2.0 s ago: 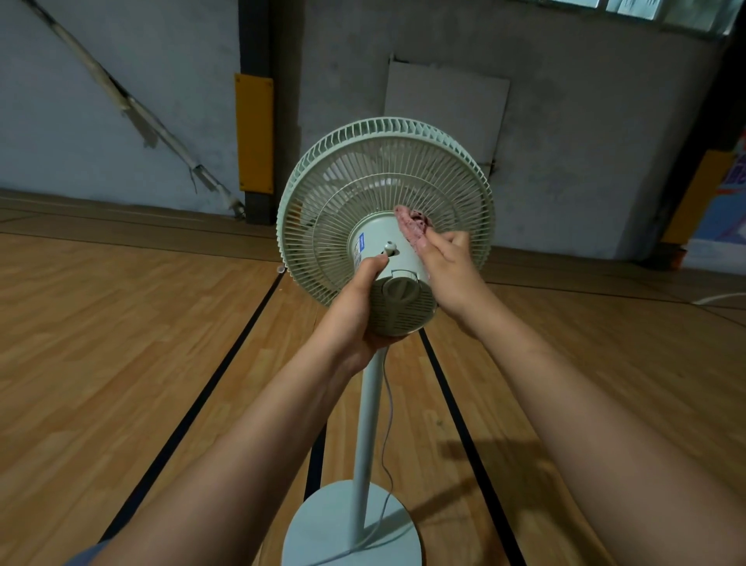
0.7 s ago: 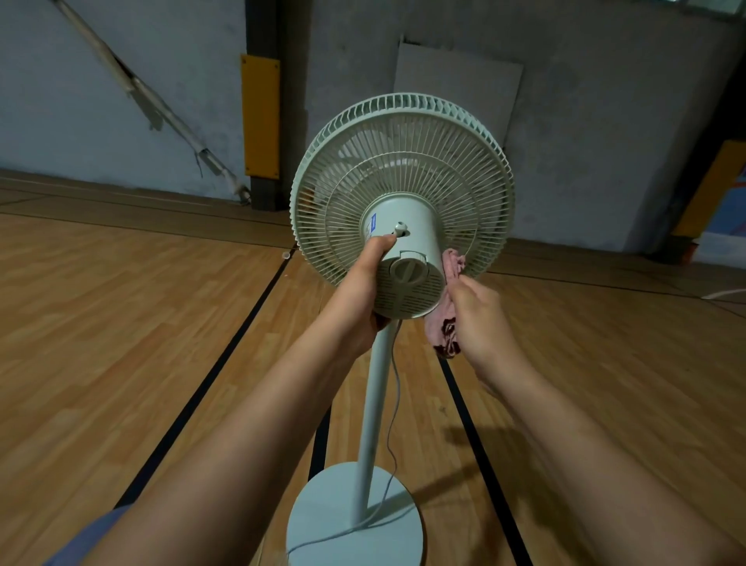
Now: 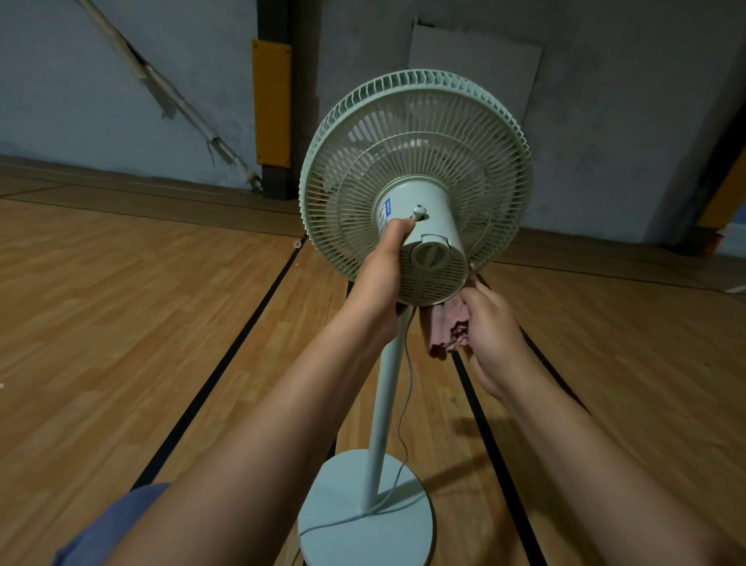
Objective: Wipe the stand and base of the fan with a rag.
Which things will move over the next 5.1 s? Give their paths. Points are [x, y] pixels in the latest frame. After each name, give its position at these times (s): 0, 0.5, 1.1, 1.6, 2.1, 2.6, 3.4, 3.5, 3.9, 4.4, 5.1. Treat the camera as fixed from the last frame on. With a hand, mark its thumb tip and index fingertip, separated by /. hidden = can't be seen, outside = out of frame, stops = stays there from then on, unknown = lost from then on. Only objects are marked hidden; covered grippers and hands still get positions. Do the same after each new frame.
pink rag: [445, 326] [459, 292] [455, 313] [447, 311] [468, 331] [449, 387] [435, 169] [447, 176] [416, 203] [456, 214] [390, 278]
left hand: [415, 222]/[432, 242] [421, 226]/[428, 243] [415, 219]/[408, 236] [418, 216]/[412, 242] [417, 216]/[408, 246] [429, 341]/[427, 366] [429, 187]/[427, 172] [448, 191]/[441, 178] [431, 210]/[421, 184] [451, 224]/[454, 215] [390, 256]/[407, 248]
right hand: [457, 290]/[433, 283] [463, 236]/[436, 244] [454, 251]/[429, 256] [448, 255]/[426, 261] [450, 279]/[434, 302] [446, 349]/[427, 354] [458, 224]/[438, 240] [454, 232]/[423, 247] [452, 227]/[421, 239] [458, 240]/[425, 240] [459, 246]/[425, 251]

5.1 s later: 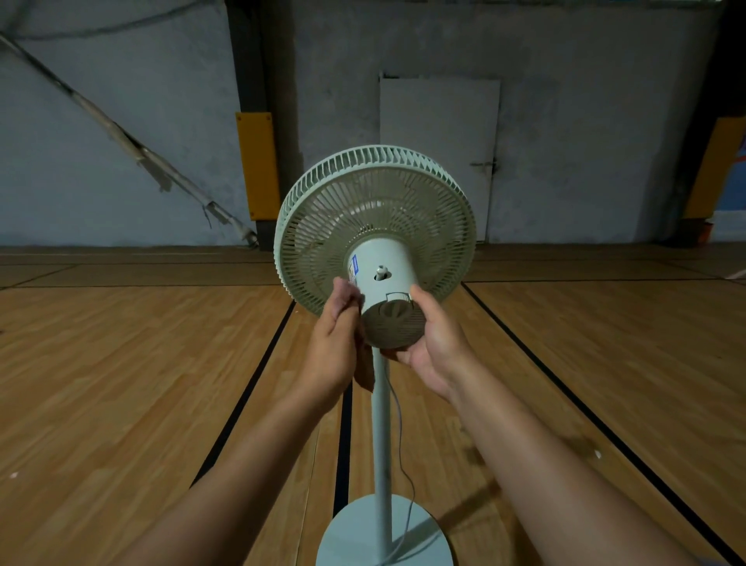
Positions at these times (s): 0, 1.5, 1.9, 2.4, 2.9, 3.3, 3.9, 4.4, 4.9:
pale green pedestal fan: [382, 296] [384, 303] [382, 303] [384, 300] [384, 304] [386, 291] [392, 283] stops
pink rag: [354, 327] [374, 361] [386, 378] [328, 341] [314, 370] [327, 367] [328, 367] [327, 392] [350, 376]
left hand: [352, 308]/[366, 298] [357, 317]/[373, 321] [367, 337]/[399, 339] [310, 307]/[332, 310] [304, 335]/[309, 338] [323, 330]/[335, 321] [329, 329]/[334, 323] [345, 361]/[343, 364] [366, 360]/[371, 353]
right hand: [412, 290]/[386, 297] [415, 294]/[410, 300] [412, 300]/[400, 308] [414, 299]/[417, 300] [410, 319]/[421, 296] [416, 296]/[409, 301] [423, 263]/[415, 282] [429, 386]/[417, 387] [378, 415]/[391, 407]

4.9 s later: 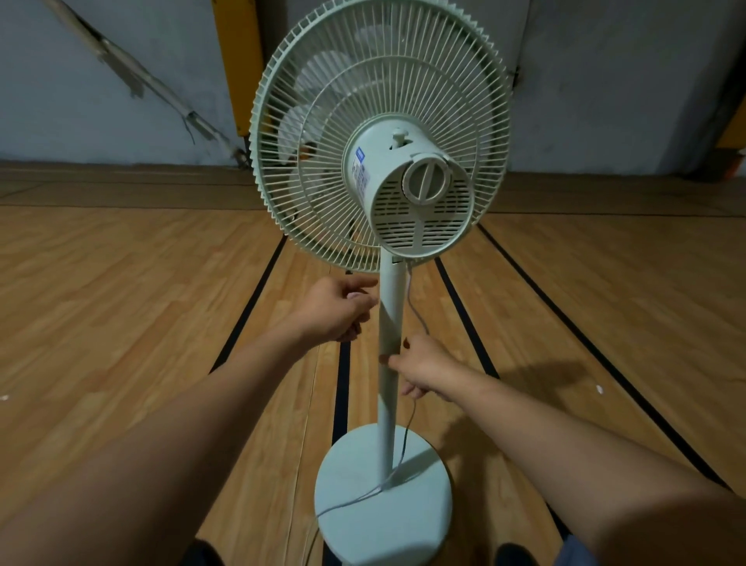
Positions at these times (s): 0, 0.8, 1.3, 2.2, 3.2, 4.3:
pale green pedestal fan: [402, 201] [375, 224] [382, 231] [392, 236] [392, 236] [395, 242]
pink rag: [353, 313] [363, 275] [374, 286] [376, 364] [446, 414] [397, 290]
left hand: [373, 295]/[378, 286] [388, 270]/[382, 278] [390, 275]/[389, 284] [381, 377]/[382, 362] [337, 357]/[350, 363] [343, 265]/[361, 264]
right hand: [386, 357]/[399, 347] [364, 358]/[372, 341] [380, 369]/[383, 365] [414, 380]/[410, 374] [407, 378]/[423, 389] [391, 279]/[395, 278]

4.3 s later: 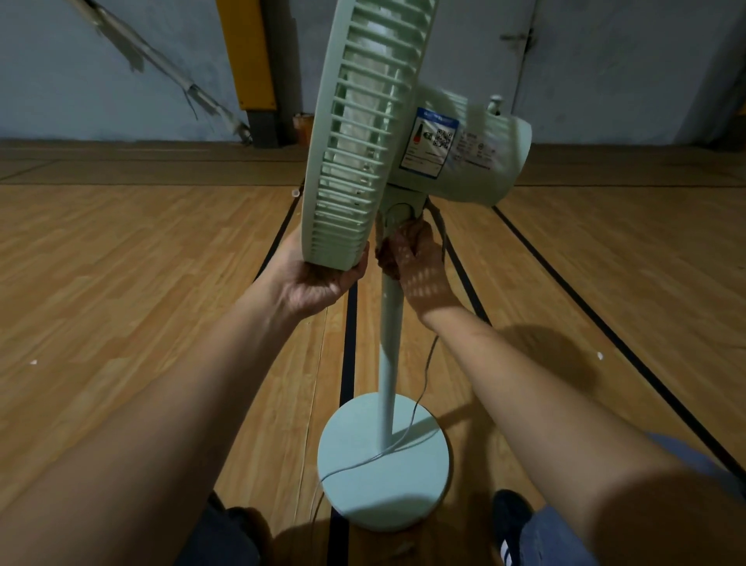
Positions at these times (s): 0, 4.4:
pink rag: [399, 247] [390, 373]
left hand: [347, 220]/[363, 219] [338, 236]/[365, 236]
right hand: [393, 236]/[397, 237] [395, 353]/[380, 363]

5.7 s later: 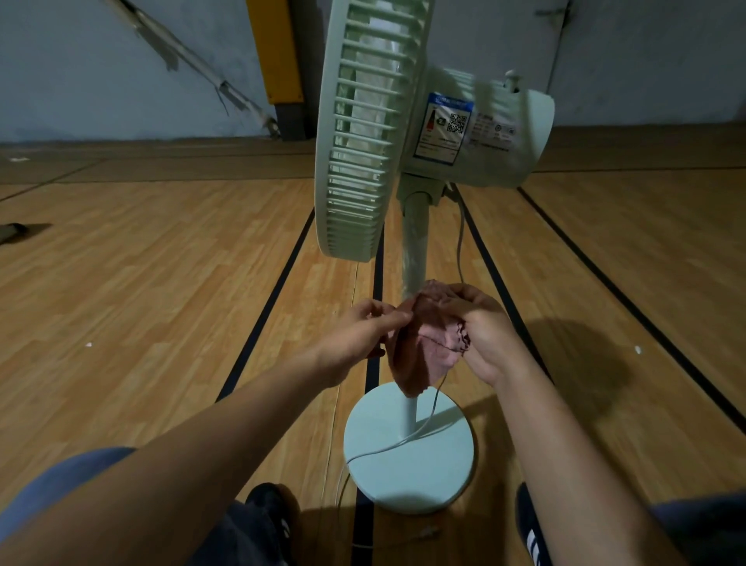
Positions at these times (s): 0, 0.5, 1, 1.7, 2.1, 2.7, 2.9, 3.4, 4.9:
pink rag: [423, 340] [411, 355] [402, 359] [404, 354] [391, 340] [404, 346] [407, 341] [383, 354] [393, 250]
left hand: [410, 313]/[399, 317] [382, 329]/[383, 331] [382, 321]/[382, 340] [372, 331]/[387, 340] [353, 327]/[371, 330] [404, 321]/[411, 333] [402, 318]/[400, 323] [393, 325]/[387, 327] [385, 255]/[407, 252]
right hand: [435, 302]/[430, 293] [420, 309]/[417, 307] [436, 311]/[429, 306] [426, 316]/[423, 312] [389, 336]/[397, 323] [424, 311]/[424, 308] [419, 305]/[416, 309] [404, 358]/[405, 336] [460, 150]/[503, 90]

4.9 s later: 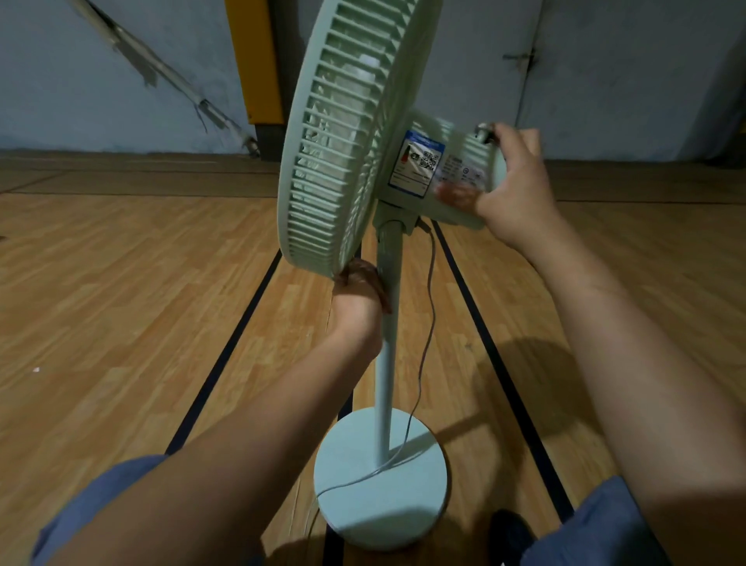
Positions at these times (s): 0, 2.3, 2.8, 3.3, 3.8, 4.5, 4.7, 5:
pale green pedestal fan: [392, 214] [406, 216] [400, 219] [394, 221] [393, 248] [403, 257] stops
pink rag: [366, 278] [389, 294] [383, 323] [385, 285] [383, 289] [386, 340] [391, 288] [389, 283]
left hand: [358, 283]/[380, 280] [396, 304]/[388, 283] [392, 329]/[384, 311] [390, 289]/[389, 286] [389, 298]/[387, 283] [392, 343]/[393, 340] [399, 291]/[396, 286] [396, 291]/[387, 278]
right hand: [430, 187]/[470, 133] [500, 193]/[493, 187] unknown

